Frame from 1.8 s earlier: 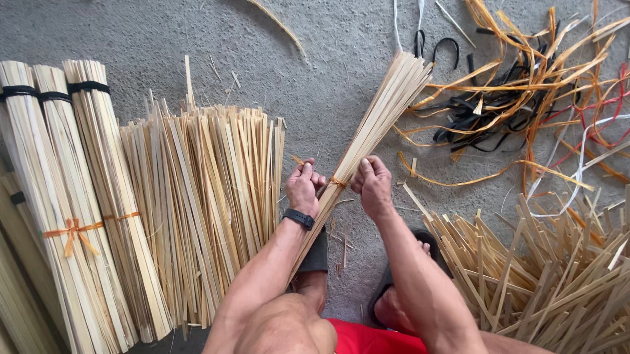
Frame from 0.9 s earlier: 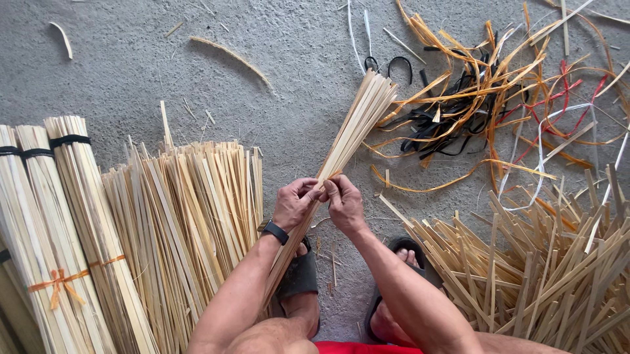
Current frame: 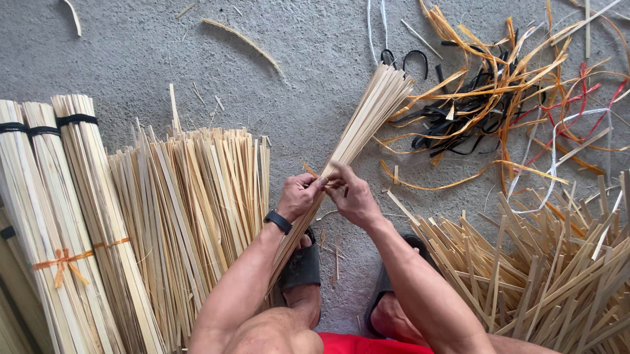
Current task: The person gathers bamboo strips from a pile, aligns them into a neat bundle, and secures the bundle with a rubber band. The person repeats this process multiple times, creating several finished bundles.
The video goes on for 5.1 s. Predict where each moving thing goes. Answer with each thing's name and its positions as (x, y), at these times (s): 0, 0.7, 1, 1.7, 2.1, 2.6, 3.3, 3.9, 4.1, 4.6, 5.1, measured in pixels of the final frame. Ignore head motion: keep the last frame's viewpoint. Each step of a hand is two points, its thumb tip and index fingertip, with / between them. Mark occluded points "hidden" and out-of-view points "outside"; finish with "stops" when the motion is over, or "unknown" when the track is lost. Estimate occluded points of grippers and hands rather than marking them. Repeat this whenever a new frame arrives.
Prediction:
tied bundle of bamboo strips: (329, 179) (327, 181) (326, 182) (305, 195) (331, 206) (366, 119) (348, 83) (343, 97) (337, 108) (341, 114) (349, 118)
orange tying string: (323, 179) (320, 182) (323, 186) (298, 204) (319, 216) (350, 136) (320, 138) hidden hidden hidden (333, 169)
left hand: (321, 179)/(324, 184) (322, 185)/(319, 176) (312, 186)/(308, 186) (288, 266)/(294, 231) (289, 271)/(300, 258) (351, 160)/(345, 147) (338, 143)/(332, 136) (338, 148)/(338, 148) (337, 148)/(335, 127) (339, 158)/(335, 153) (349, 165)/(340, 154)
right hand: (329, 189)/(330, 164) (327, 184)/(324, 181) (335, 186)/(340, 186) (366, 110)/(345, 104) (446, 105)/(434, 72) outside/(504, 28) (325, 95)/(321, 93) (306, 116)/(308, 116) (303, 122)/(306, 122) (308, 132)/(309, 134) (352, 65)/(347, 56)

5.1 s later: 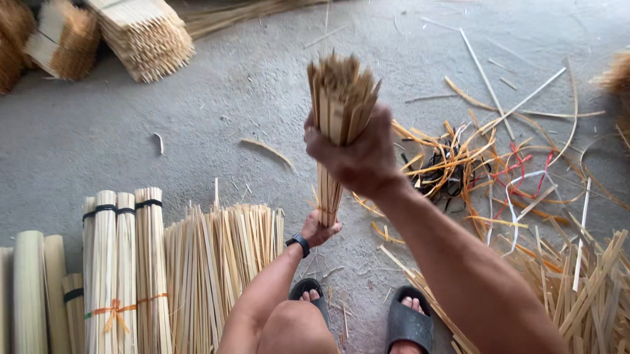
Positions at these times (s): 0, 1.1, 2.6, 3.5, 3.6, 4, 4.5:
tied bundle of bamboo strips: (333, 177) (328, 179) (409, 201) (270, 247) (276, 253) (294, 268) (297, 271)
orange tying string: (326, 211) (326, 218) hidden (256, 249) (260, 259) (283, 270) (285, 275)
black rubber band: hidden hidden hidden (443, 213) (428, 234) (382, 232) (384, 241)
left hand: (346, 226)/(338, 219) (351, 165)/(343, 150) (461, 217)/(441, 194) (342, 233)/(339, 230) (349, 234)/(346, 230) (368, 242)/(366, 229) (376, 245)/(376, 236)
right hand: (309, 126)/(308, 124) (365, 139)/(363, 97) (526, 141)/(529, 139) (420, 226)/(420, 224) (406, 239)/(406, 238) (388, 237)/(392, 237) (391, 249)/(393, 250)

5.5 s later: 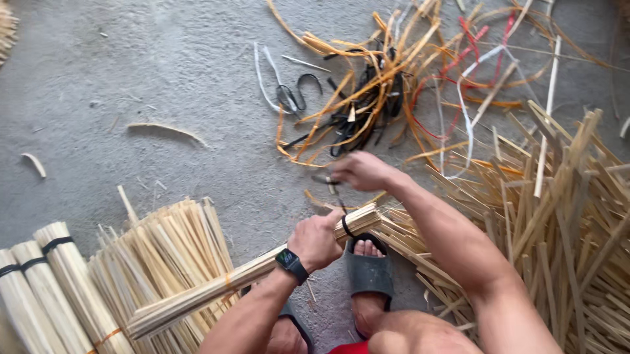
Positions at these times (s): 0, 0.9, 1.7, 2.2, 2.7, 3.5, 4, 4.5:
tied bundle of bamboo strips: (251, 270) (243, 257) (249, 273) (242, 255) (256, 276) (252, 260) (254, 262) (268, 251)
orange tying string: (229, 280) (223, 269) (230, 282) (226, 265) (235, 283) (234, 268) (237, 270) hidden
black rubber band: (344, 218) (333, 203) (349, 227) (335, 195) (357, 234) (345, 204) (350, 209) (359, 190)
left hand: (335, 237)/(340, 219) (321, 213)/(322, 203) (354, 243)/(347, 220) (346, 202)/(337, 173) (365, 250)/(348, 221) (348, 216)/(336, 194) (347, 223)/(341, 198) (328, 234)/(324, 188)
right hand: (336, 182)/(336, 184) (371, 256)/(368, 255) (344, 190)/(344, 193) (391, 261)/(389, 253) (348, 193)/(349, 190) (346, 225)/(355, 230) (360, 226)/(364, 229) (317, 215)/(307, 214)

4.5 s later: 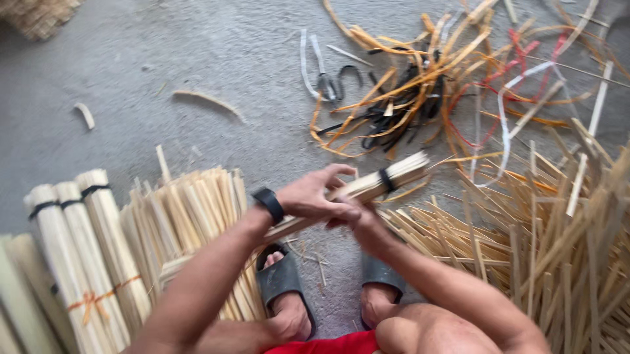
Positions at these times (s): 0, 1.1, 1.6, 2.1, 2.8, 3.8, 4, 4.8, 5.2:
tied bundle of bamboo strips: (290, 224) (212, 109) (213, 97) (223, 81) (202, 132) (159, 142) (158, 142) (128, 165) (90, 268)
orange tying string: hidden hidden hidden hidden (198, 126) (153, 138) (152, 137) (122, 161) (94, 274)
black rubber band: (387, 180) (284, 26) (283, 12) hidden hidden hidden hidden hidden (40, 178)
left hand: (353, 214)/(353, 173) (285, 144)/(276, 135) (283, 147)/(277, 138) (276, 149)/(271, 147) (260, 175)/(263, 170) (219, 168)/(224, 165) (219, 169)/(223, 164) (200, 203)/(206, 210) (143, 317)/(122, 320)
right hand: (341, 198)/(331, 197) (114, 77)/(123, 80) (124, 75)/(129, 77) (182, 113)/(200, 46) (274, 219)/(285, 217) (275, 224)/(273, 228) (276, 222)/(276, 225) (311, 228)/(317, 228) (321, 233)/(323, 232)

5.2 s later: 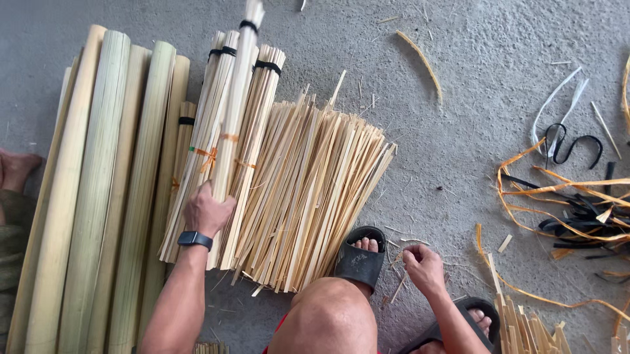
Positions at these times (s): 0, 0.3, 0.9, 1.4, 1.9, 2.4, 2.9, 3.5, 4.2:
tied bundle of bamboo strips: (230, 130) (235, 149) stops
orange tying string: (229, 137) (233, 151) stops
black rubber band: (249, 26) (259, 60) stops
left hand: (229, 196)/(213, 185) (234, 198)/(202, 177) (330, 243)/(324, 210) (337, 220)/(325, 184) (325, 235)/(305, 201) (320, 236)/(302, 206) (313, 241)/(300, 209) (354, 239)/(366, 225) (326, 216)/(348, 204)
right hand: (406, 252)/(406, 252) (399, 253)/(400, 252) (420, 230)/(420, 230) outside (447, 280)/(452, 275) (330, 214)/(347, 215) (320, 210)/(325, 213) (546, 253)/(570, 245) outside

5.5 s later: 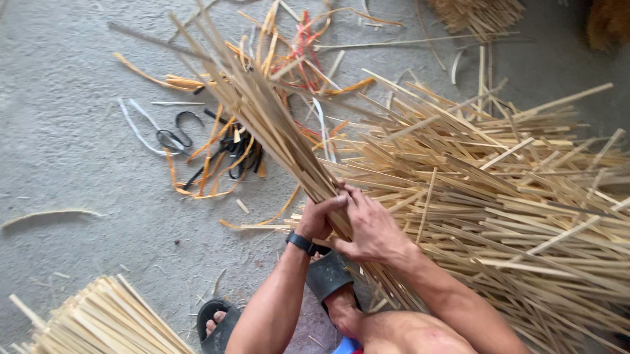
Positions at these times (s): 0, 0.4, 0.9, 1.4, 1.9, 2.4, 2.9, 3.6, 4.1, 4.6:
bunch of loose bamboo strips: (315, 182) (298, 188) (294, 201) (258, 217) (200, 228) (149, 264) (97, 227) (76, 234) (87, 246) (39, 247)
left hand: (346, 201)/(342, 182) (329, 211)/(326, 198) (333, 241)/(328, 223) (294, 237)/(289, 220) (211, 218)/(206, 203) (145, 250)/(143, 236) outside/(36, 174) (118, 273)/(60, 227) (102, 243)/(82, 229) (98, 247)/(12, 224)
right hand: (337, 232)/(346, 190) (322, 135)/(339, 97) (244, 129)/(237, 107) unknown

